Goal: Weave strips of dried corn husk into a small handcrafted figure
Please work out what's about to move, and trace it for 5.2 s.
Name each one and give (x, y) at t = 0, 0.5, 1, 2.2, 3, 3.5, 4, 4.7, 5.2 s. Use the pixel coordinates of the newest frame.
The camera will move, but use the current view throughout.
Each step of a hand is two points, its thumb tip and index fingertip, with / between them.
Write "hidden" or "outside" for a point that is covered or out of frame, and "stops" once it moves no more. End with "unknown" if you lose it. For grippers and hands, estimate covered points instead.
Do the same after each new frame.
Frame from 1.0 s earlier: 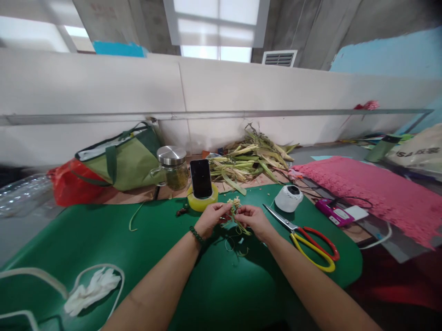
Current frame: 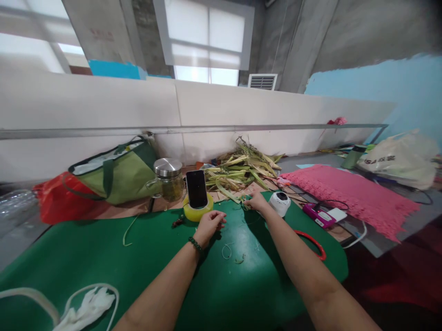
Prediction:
wide pale green corn husk: hidden hidden hidden (221, 194) (203, 200) (197, 205) (206, 202) (204, 200) (201, 202)
left hand: (229, 214)/(226, 217) (227, 213)/(225, 215) (230, 224)/(232, 226) (228, 208)/(222, 214) (208, 212)/(205, 219) (216, 217)/(210, 221) (209, 213)/(207, 221) (212, 218)/(210, 228) (213, 218)/(211, 226)
right hand: (243, 202)/(246, 199) (249, 183)/(248, 184) (236, 171)/(238, 168) (222, 197)/(226, 204) (213, 215)/(215, 218) (211, 221)/(212, 228) (210, 218)/(210, 222) (212, 215)/(215, 218) (213, 216)/(216, 221)

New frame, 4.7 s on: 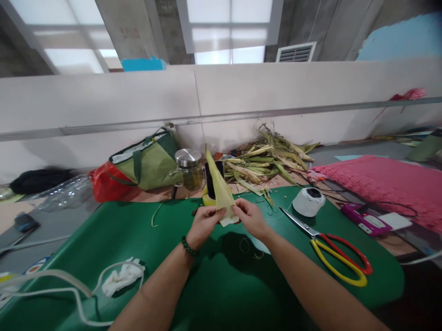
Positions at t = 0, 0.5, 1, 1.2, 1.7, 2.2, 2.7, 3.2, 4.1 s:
wide pale green corn husk: (221, 191) (218, 193) (226, 197) (223, 203) (215, 211) (220, 232) (209, 250) (212, 246) (222, 252)
left hand: (229, 210)/(227, 219) (230, 210)/(228, 217) (231, 212)/(238, 216) (234, 223)/(236, 223) (199, 191)/(202, 197) (225, 213)/(223, 205) (232, 219)/(223, 223) (225, 201)/(226, 221) (228, 209)/(228, 217)
right hand: (229, 206)/(232, 210) (230, 208)/(233, 213) (235, 199)/(236, 208) (234, 200)/(235, 209) (227, 210)/(228, 216) (224, 223)/(228, 224) (231, 210)/(231, 213) (230, 214)/(235, 220) (230, 207)/(230, 217)

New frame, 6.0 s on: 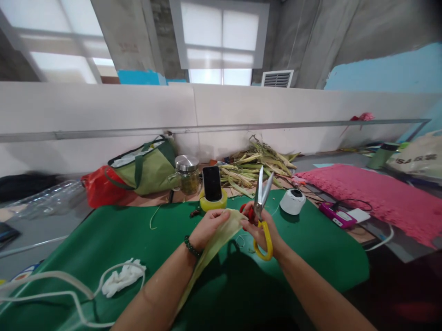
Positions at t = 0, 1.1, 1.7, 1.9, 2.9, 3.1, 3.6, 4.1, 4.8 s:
wide pale green corn husk: (211, 248) (211, 246) (214, 241) (216, 242) (212, 254) (211, 256) (207, 262) (209, 266) (230, 248)
red and yellow handled scissors: (260, 219) (274, 225) (279, 246) (275, 245) (275, 248) (274, 249) (274, 251) (275, 256) (313, 245)
left hand: (235, 215)/(232, 223) (235, 222)/(227, 226) (233, 216)/(228, 220) (237, 219)/(231, 224) (238, 230)/(236, 228) (238, 231)/(237, 230) (240, 239)/(234, 240) (243, 242)/(235, 242) (230, 214)/(229, 215)
right hand: (238, 219)/(244, 212) (264, 233)/(259, 221) (265, 256)/(275, 249) (259, 256)/(272, 249) (260, 263)/(274, 252) (258, 262)/(273, 252) (259, 265)/(269, 252) (258, 260)/(274, 261) (320, 250)/(305, 236)

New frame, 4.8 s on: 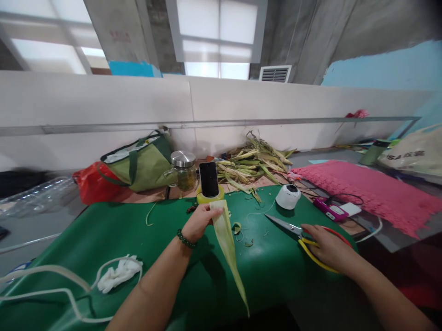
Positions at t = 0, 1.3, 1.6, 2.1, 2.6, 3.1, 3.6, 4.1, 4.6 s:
wide pale green corn husk: (227, 243) (216, 240) (225, 218) (211, 201) (222, 194) stops
red and yellow handled scissors: (307, 238) (302, 231) stops
left hand: (227, 209)/(226, 211) (240, 226)/(231, 232) (228, 218)/(225, 215) (236, 210)/(233, 215) (230, 219)/(227, 216) (231, 219)/(227, 216) (229, 219)/(227, 214) (230, 220)/(228, 217) (227, 222)/(226, 223)
right hand: (313, 243)/(300, 230) (295, 252)/(285, 241) (230, 213)/(231, 217) (230, 210)/(232, 210) (227, 217)/(227, 217) (226, 221)/(230, 215) stops

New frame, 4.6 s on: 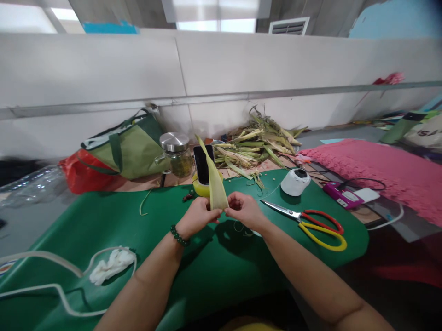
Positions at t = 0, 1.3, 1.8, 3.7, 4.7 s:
narrow corn husk strip: hidden hidden hidden (243, 179) (234, 189)
right hand: (223, 211)/(226, 206) (224, 213)/(225, 208) (223, 209)/(227, 211) (242, 196)/(242, 200) (224, 210)/(226, 210)

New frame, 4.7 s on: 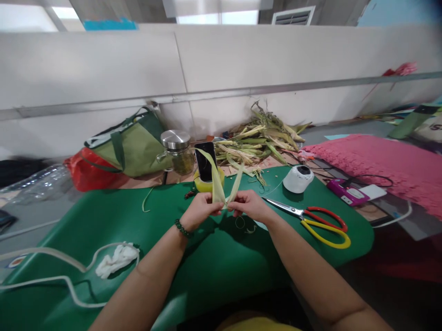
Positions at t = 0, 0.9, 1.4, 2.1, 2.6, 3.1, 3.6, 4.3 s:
wide pale green corn husk: (217, 182) (225, 186) stops
left hand: (228, 206)/(225, 205) (232, 217)/(231, 215) (232, 215)/(229, 207) (229, 216)/(222, 217) (229, 217)/(224, 218) stops
right hand: (225, 207)/(227, 207) (225, 214)/(225, 211) (223, 213)/(229, 215) (224, 215)/(229, 217) (225, 218)/(228, 218) (226, 218)/(227, 218) (228, 217)/(226, 218) (224, 217)/(224, 218)

